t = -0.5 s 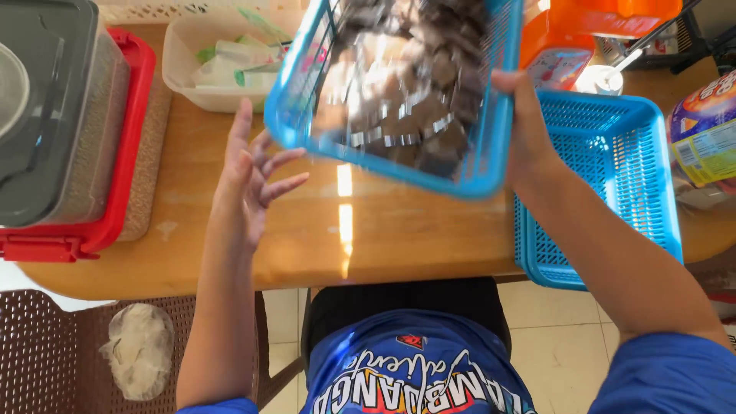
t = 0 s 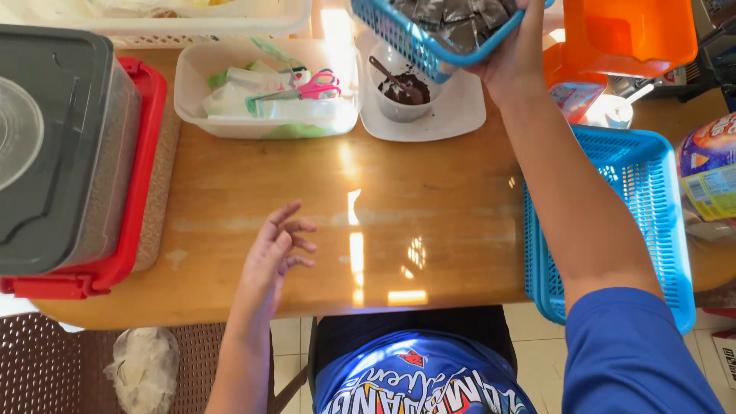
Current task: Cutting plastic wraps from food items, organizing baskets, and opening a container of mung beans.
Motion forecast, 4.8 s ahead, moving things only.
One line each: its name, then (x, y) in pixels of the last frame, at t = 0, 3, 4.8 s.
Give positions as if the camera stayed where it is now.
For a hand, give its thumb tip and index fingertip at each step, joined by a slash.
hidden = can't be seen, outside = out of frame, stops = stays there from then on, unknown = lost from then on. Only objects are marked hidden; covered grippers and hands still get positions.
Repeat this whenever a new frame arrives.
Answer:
blue basket of wrapped dark packets: (449, 21) outside outside
left hand: (288, 237)/(297, 206) (236, 269)/(243, 241) unknown
right hand: outside outside (488, 200)/(525, 142)

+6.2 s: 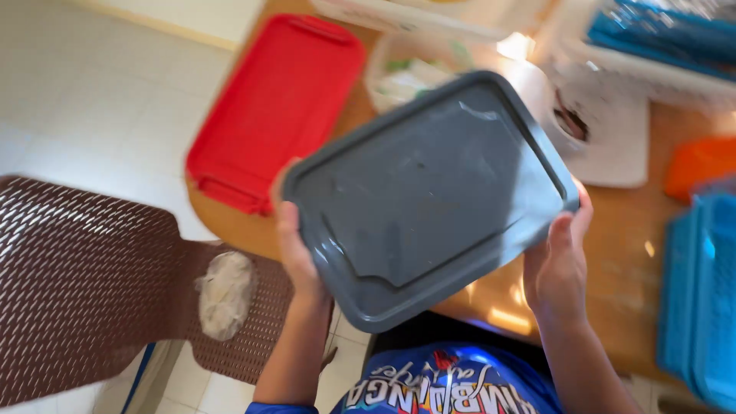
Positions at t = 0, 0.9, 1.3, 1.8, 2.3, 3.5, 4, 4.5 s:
gray rectangular lid: (428, 198) (557, 261) (553, 258) (572, 270) (586, 281) (614, 288) (614, 278) (631, 274)
clear container of mung beans: (428, 207) (541, 264) (538, 260) (538, 260) (551, 268) (550, 286) (546, 291) (550, 285)
left hand: (289, 208)/(301, 176) (470, 197)/(479, 182) (551, 300)/(532, 228) (591, 358)/(587, 282) (581, 352)/(580, 284) (577, 311)/(594, 288) (574, 290)/(594, 273) (586, 276)/(594, 259)
right hand: (565, 220)/(563, 178) (611, 344)/(641, 316) (618, 335)/(659, 315) (626, 336)/(665, 319) (638, 339)/(676, 320) (599, 325)/(640, 309) (601, 327)/(635, 315) (605, 329)/(649, 312)

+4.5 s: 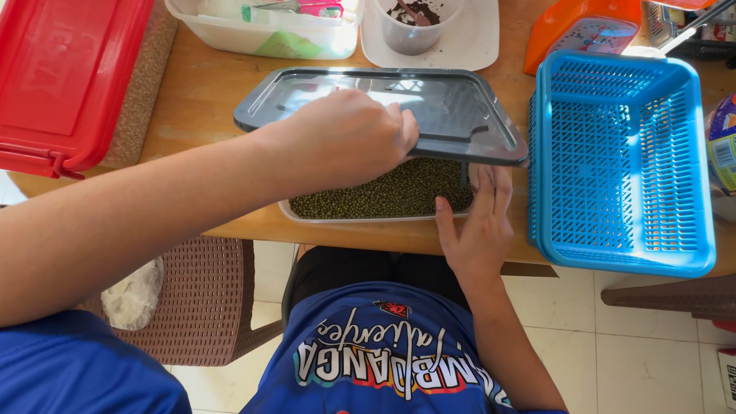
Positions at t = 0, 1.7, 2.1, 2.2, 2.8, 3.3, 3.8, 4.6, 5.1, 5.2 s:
gray rectangular lid: (385, 109) hidden hidden hidden (11, 89) (49, 63) stops
clear container of mung beans: (389, 170) (384, 149) (384, 147) (386, 148) (383, 152) stops
right hand: (438, 197)/(480, 168) (442, 197)/(482, 165) (439, 196)/(476, 166) (440, 196)/(477, 166) (440, 200)/(478, 166) (436, 214)/(467, 215) (433, 222)/(468, 215) (374, 194)/(381, 159) (393, 189)/(424, 134) (400, 181)/(442, 132)

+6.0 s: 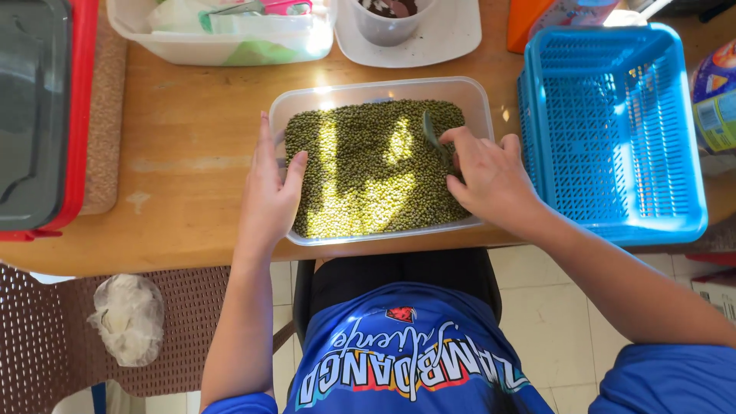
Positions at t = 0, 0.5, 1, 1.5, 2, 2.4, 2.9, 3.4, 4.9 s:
clear container of mung beans: (382, 160) (390, 160) (411, 161) (410, 163) (414, 157) (415, 156) (426, 200) (426, 200) (441, 164)
small green spoon: (437, 138) (415, 153) (436, 162) (482, 168) stops
empty blue plastic basket: (614, 133) (614, 133) (614, 133) (614, 133) (613, 142) (626, 137) (613, 172) (125, 250) (217, 161)
left hand: (305, 155)/(265, 112) (312, 158)/(273, 114) (331, 157)/(290, 115) (323, 151)/(287, 111) (306, 151)/(294, 102) (307, 150)/(293, 107) (351, 281)/(334, 174) (103, 349)/(83, 296) (388, 253)/(365, 189)
right hand: (454, 180)/(444, 143) (447, 150)/(439, 145) (472, 172)/(449, 167) (550, 249)/(564, 215) (547, 244)/(549, 238) (570, 240)/(583, 238) (549, 347)/(550, 340) (346, 340)/(332, 320) (435, 237)/(437, 236)

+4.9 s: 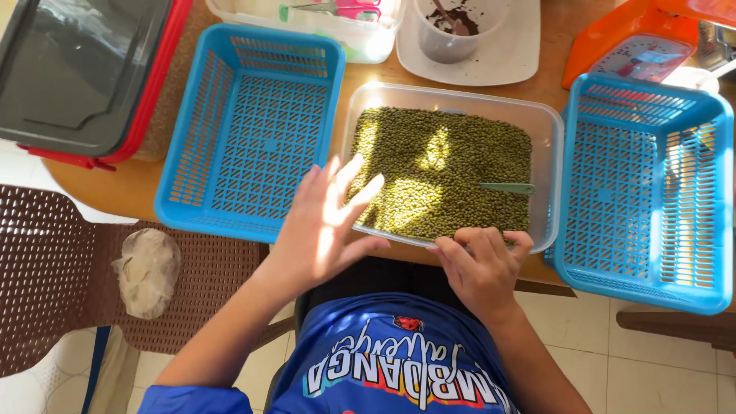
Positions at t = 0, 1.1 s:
clear container of mung beans: (451, 168) (442, 119)
left hand: (388, 249)/(379, 184) (320, 41)/(320, 25)
right hand: (438, 246)/(441, 247) (432, 228)/(446, 196)

